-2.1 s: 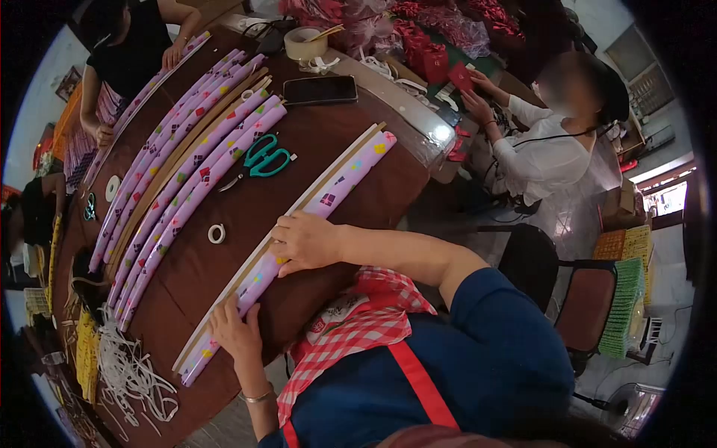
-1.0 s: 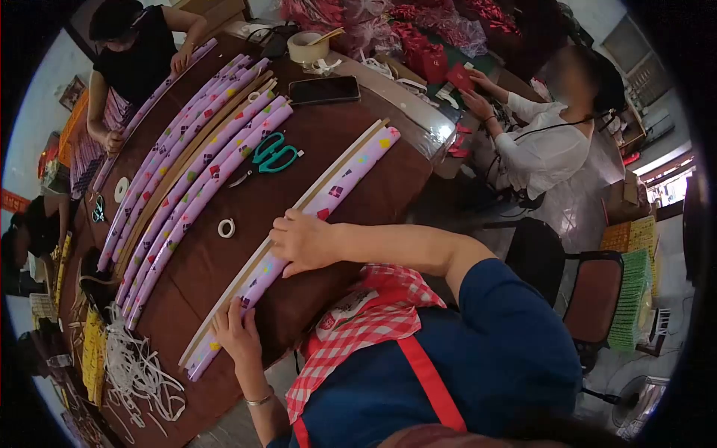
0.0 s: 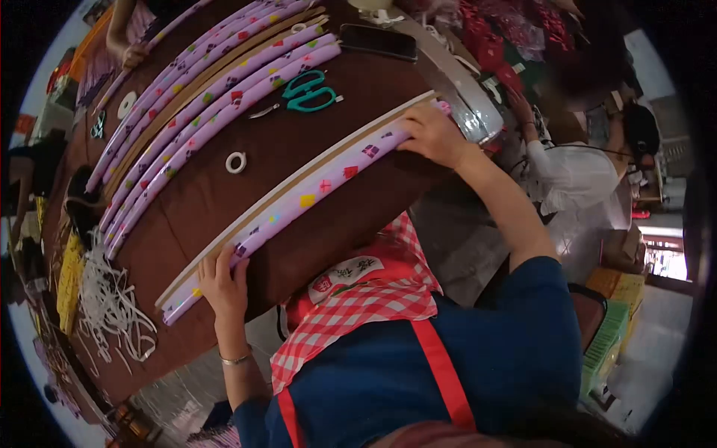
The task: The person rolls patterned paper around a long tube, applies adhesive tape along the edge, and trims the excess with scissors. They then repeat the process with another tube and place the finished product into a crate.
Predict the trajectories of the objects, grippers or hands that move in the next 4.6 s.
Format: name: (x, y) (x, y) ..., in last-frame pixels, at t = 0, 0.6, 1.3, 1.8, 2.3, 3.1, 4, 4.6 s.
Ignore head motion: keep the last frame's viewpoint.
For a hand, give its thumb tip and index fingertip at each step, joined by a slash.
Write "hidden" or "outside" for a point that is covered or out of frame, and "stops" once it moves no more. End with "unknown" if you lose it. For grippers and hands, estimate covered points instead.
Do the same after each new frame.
purple patterned paper tube: (300, 195) (264, 223) (253, 228) (249, 224) (250, 210) (242, 195) (240, 224) (266, 207)
left hand: (241, 260)/(230, 246) (246, 260)/(233, 247) (236, 247)/(224, 232) (228, 228)/(214, 211) (215, 207)/(203, 194) (221, 173)/(212, 170) (144, 274)/(131, 266) (251, 230)/(249, 214)
right hand: (401, 147)/(400, 128) (366, 165)/(360, 154) (345, 151)/(348, 149) (333, 134)/(343, 136) (315, 120)/(328, 122) (280, 175)/(268, 155) (307, 197)/(298, 175) (307, 199)/(300, 176)

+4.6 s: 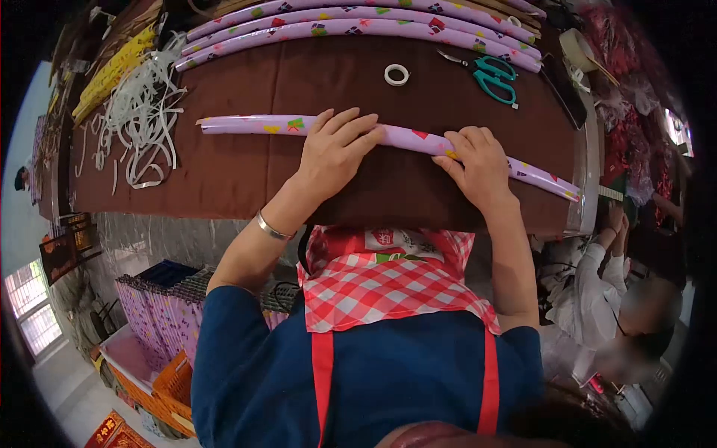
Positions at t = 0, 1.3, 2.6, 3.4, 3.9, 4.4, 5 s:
purple patterned paper tube: (399, 137) (406, 136) (429, 142) (412, 150) (423, 151) (465, 146) (428, 149)
left hand: (368, 144)/(380, 129) (367, 140)/(373, 119) (362, 143)/(362, 121) (360, 163)/(357, 139) (364, 162)/(359, 145) (399, 147)/(388, 162) (394, 174)/(404, 162)
right hand: (438, 160)/(449, 137) (440, 159)/(440, 142) (419, 153)/(426, 139) (403, 164)/(409, 147) (415, 157)/(419, 149) (425, 151)/(433, 149) (434, 146)/(441, 148)

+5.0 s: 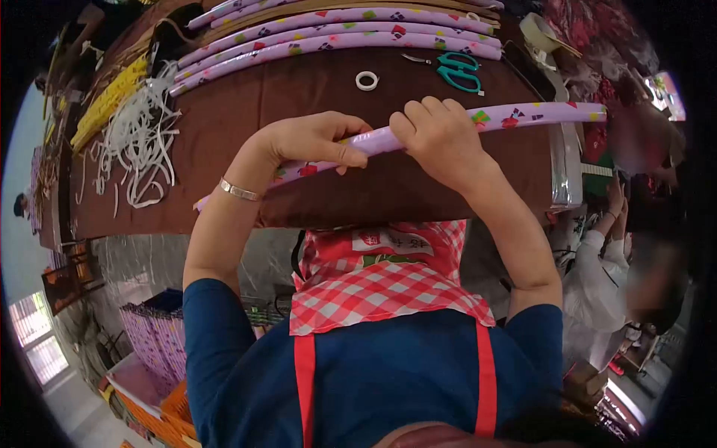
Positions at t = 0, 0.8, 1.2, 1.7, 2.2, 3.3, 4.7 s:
purple patterned paper tube: (398, 136) (384, 145) (366, 144) (369, 146) (356, 145) (356, 160) (338, 155)
left hand: (369, 160)/(379, 152) (368, 132)/(370, 153) (341, 158)/(339, 167) (229, 187)/(235, 166) (277, 169)/(277, 151) (392, 167)/(409, 149) (360, 162)/(363, 154)
right hand: (404, 133)/(410, 133) (402, 136)/(404, 133) (413, 139)/(411, 130) (414, 148)/(412, 135) (438, 133)/(440, 132) (450, 160)/(452, 144) (486, 158)/(490, 146)

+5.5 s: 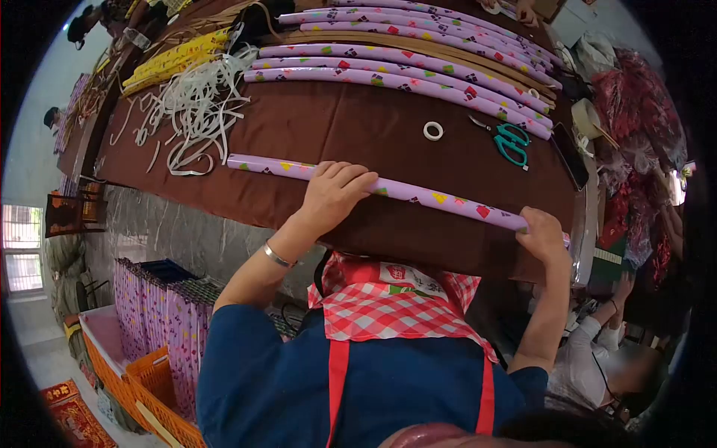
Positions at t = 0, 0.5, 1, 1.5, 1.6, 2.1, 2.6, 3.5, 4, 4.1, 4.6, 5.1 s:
purple patterned paper tube: (406, 192) (416, 195) (426, 195) (415, 121) (416, 102) (416, 69) stops
purple patterned paper tube: (409, 84) (409, 84) (409, 84) (409, 84) (408, 84) (404, 85) (405, 92) (444, 115) (444, 117) (446, 120) (452, 106) (443, 117)
left hand: (364, 195)/(374, 177) (389, 202)/(395, 180) (407, 197)/(410, 178) (379, 103)/(380, 85) (376, 81)/(373, 62) (369, 98)/(371, 77) (364, 97)/(359, 80) (355, 115)/(352, 93) (344, 120)/(340, 96) (343, 121)/(338, 98) (438, 108)/(446, 95) (357, 103)/(360, 94)
right hand: (520, 233)/(527, 223) (499, 225)/(504, 211) (478, 217)/(487, 201) (481, 133)/(492, 116) (479, 113)/(490, 97) (457, 105)/(461, 86) (457, 115)/(457, 94) (486, 138)/(492, 126) (531, 151)/(537, 145) (532, 154)/(538, 147) (509, 136)/(517, 125) (525, 162)/(536, 152)

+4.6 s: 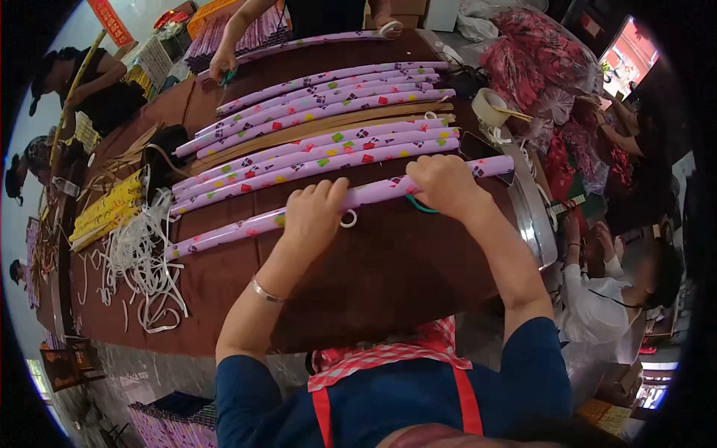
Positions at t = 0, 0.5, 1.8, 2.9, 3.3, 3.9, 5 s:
purple patterned paper tube: (350, 197) (347, 208) (335, 183) (294, 176) stops
purple patterned paper tube: (319, 167) (319, 167) (319, 167) (341, 174) (341, 186) (347, 194) (274, 166)
left hand: (339, 202)/(341, 186) (269, 226)/(267, 220) (283, 173)/(278, 165) (289, 203)/(279, 183) (331, 203)/(313, 189) (346, 206)/(329, 192) (121, 286)/(115, 284)
right hand: (416, 189)/(418, 177) (442, 201)/(448, 187) (383, 181)/(390, 167) (402, 169)/(402, 159) (407, 181)/(409, 165) (390, 196)/(395, 178) (360, 168)/(365, 144)

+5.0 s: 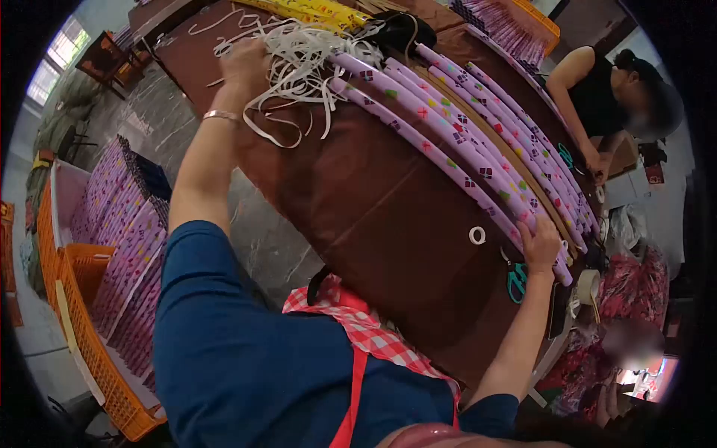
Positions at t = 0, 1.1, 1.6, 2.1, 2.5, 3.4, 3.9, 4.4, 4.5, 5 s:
purple patterned paper tube: (462, 143) (480, 159) stops
purple patterned paper tube: hidden (198, 363) (202, 362) (258, 280) (371, 291) (457, 303) (620, 369) (567, 272) (554, 258) (475, 306)
left hand: (268, 55)/(264, 48) (204, 296)/(195, 298) (241, 344)/(233, 333) (305, 238)/(298, 239) (476, 274)/(453, 259) (500, 371)/(514, 356) (571, 299)/(576, 271) (525, 343)/(537, 321) (514, 343)/(525, 325) (434, 286)/(441, 282)
right hand: (519, 222)/(535, 215) (496, 207)/(502, 192) (487, 225)/(495, 214) (450, 288)/(458, 284) (388, 333)/(396, 326) (470, 324)/(483, 311) (573, 368)/(603, 372) (525, 309)/(568, 288) (510, 300)/(549, 279) (449, 288)/(458, 266)

